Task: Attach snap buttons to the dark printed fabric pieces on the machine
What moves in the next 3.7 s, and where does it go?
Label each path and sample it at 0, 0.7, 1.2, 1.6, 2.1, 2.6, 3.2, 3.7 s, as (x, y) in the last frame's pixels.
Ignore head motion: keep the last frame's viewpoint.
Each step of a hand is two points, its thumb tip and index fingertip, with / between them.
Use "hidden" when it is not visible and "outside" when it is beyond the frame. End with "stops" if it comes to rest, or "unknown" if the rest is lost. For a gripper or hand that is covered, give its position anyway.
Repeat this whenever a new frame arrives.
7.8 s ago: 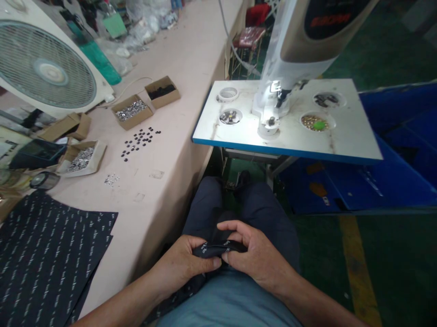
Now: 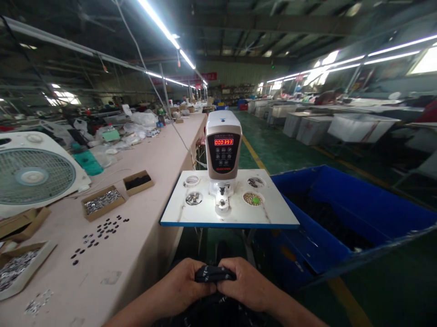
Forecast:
dark printed fabric piece: (215, 292) (224, 248) (224, 227) stops
left hand: (216, 289)/(200, 293) (228, 224)/(229, 226) (224, 201)/(224, 203) (224, 199)/(223, 202) (225, 198)/(222, 202) (225, 197)/(220, 202) (218, 197)/(217, 200) (217, 198)/(216, 200)
right hand: (220, 288)/(221, 286) (224, 220)/(228, 230) (224, 197)/(226, 204) (224, 196)/(227, 203) (224, 196)/(227, 200) (226, 196)/(226, 198) stops

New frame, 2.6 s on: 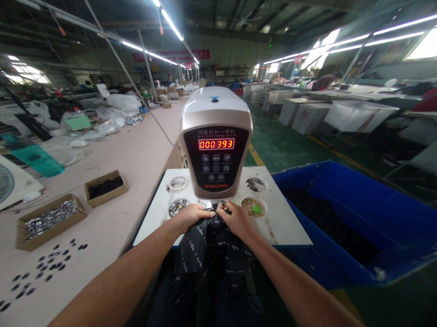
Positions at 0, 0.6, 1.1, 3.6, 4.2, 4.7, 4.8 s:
left hand: (217, 215)/(211, 218) (207, 212)/(207, 214) (207, 213)/(206, 213) unknown

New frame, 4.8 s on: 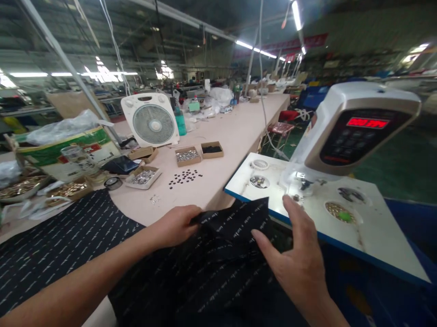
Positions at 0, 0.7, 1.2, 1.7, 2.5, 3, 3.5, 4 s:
dark printed fabric piece: (205, 268) (214, 269) (230, 284) (228, 282) (222, 296) (221, 296) stops
left hand: (198, 225)/(204, 225) (208, 249)/(213, 248) (215, 293)/(227, 271) (205, 268)/(215, 279) (220, 277)/(224, 283) (220, 266)/(225, 274) (219, 285)/(221, 282) (223, 275)/(226, 279)
right hand: (252, 230)/(270, 202) (231, 271)/(224, 269) (257, 292)/(233, 269) (243, 286)/(240, 284) (232, 273)/(239, 282) (228, 266)/(231, 275) (229, 269)/(231, 279) (226, 271)/(230, 277)

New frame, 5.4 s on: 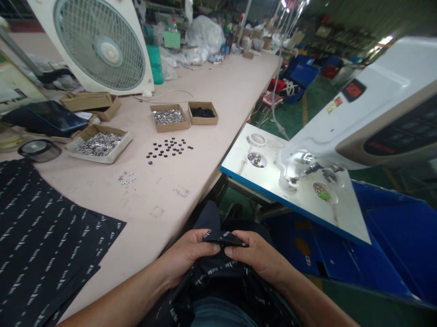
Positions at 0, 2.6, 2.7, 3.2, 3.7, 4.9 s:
dark printed fabric piece: (220, 268) (229, 269) (219, 274) (234, 313) outside outside
small black snap button: hidden hidden hidden (246, 296) (254, 315) hidden
left hand: (222, 251)/(223, 246) (240, 290)/(237, 283) (232, 298)/(233, 289) (239, 325)/(244, 323) outside (227, 317)/(237, 324)
right hand: (224, 252)/(223, 252) (169, 173)/(166, 175) (187, 191)/(187, 194) (246, 302)/(246, 289) (257, 320)/(257, 306) outside/(243, 301)

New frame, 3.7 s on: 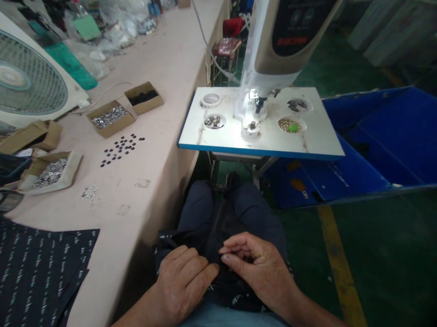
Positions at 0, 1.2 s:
left hand: (207, 274)/(218, 269) (202, 265)/(209, 267)
right hand: (223, 258)/(224, 247) (217, 305)/(208, 249)

